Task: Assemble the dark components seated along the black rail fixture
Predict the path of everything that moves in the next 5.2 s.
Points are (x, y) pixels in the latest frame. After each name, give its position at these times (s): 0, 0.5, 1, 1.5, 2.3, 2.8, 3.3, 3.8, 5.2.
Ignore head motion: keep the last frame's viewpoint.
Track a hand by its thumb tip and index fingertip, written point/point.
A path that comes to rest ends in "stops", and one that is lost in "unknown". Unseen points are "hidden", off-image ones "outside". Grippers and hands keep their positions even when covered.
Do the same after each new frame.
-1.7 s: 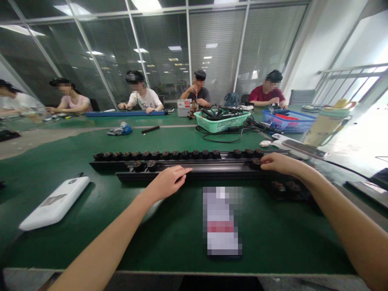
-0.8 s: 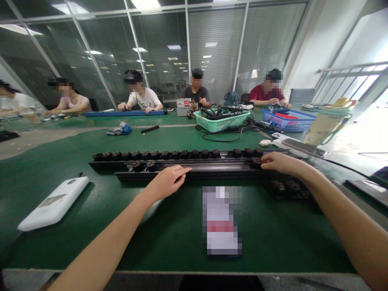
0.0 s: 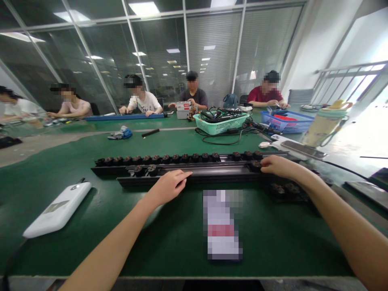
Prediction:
left hand: (186, 180)/(193, 173) (186, 180)/(192, 174) (188, 178)/(190, 177) (192, 178)/(188, 180) (191, 176)/(191, 178) (190, 177)/(192, 176) (189, 176)/(192, 175) (190, 178)/(192, 177) (189, 177)/(193, 174)

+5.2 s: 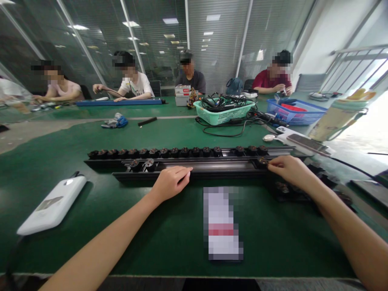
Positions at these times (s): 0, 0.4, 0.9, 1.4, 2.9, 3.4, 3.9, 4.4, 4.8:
dark round socket module: (263, 162) (263, 163) (263, 163) (264, 163) (268, 163) (267, 163) (269, 162) stops
right hand: (268, 167)/(268, 172) (269, 167)/(269, 169) (268, 167)/(271, 172) (268, 167)/(272, 172) (272, 167)/(275, 172) (272, 165)/(276, 171) (257, 161)/(265, 160) (262, 162)/(267, 160) (263, 161)/(268, 159)

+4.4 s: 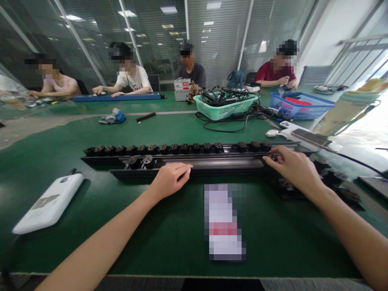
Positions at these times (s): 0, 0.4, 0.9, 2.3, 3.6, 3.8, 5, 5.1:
dark round socket module: (275, 158) (276, 158) (277, 157) (280, 156) stops
right hand: (265, 158)/(270, 156) (267, 157)/(271, 155) (268, 158)/(273, 154) (271, 157)/(276, 155) stops

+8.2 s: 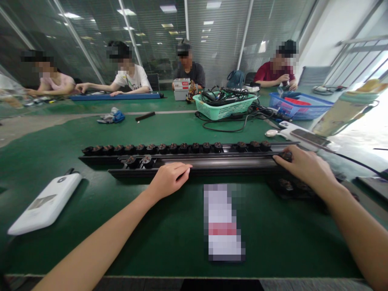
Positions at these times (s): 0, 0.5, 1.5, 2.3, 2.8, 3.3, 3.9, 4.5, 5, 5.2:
left hand: (189, 172)/(194, 170) (189, 172)/(193, 169) (190, 173)/(194, 171) (191, 174)/(194, 172) (191, 174)/(194, 171) (191, 175)/(195, 170) (191, 175)/(194, 170) (189, 176)/(192, 167) (188, 172)/(191, 164) (187, 168)/(190, 162)

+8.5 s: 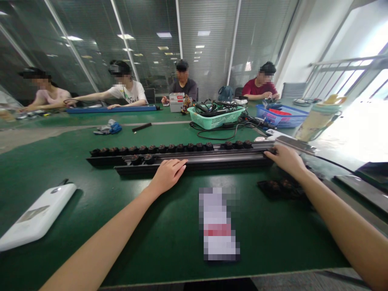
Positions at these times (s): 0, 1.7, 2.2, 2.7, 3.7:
left hand: (184, 168)/(187, 162) (184, 168)/(187, 163) (184, 168)/(187, 163) (184, 169)/(187, 162) (154, 159)/(155, 159)
right hand: (265, 152)/(270, 153) (271, 151)/(277, 154) (274, 156)/(278, 155) unknown

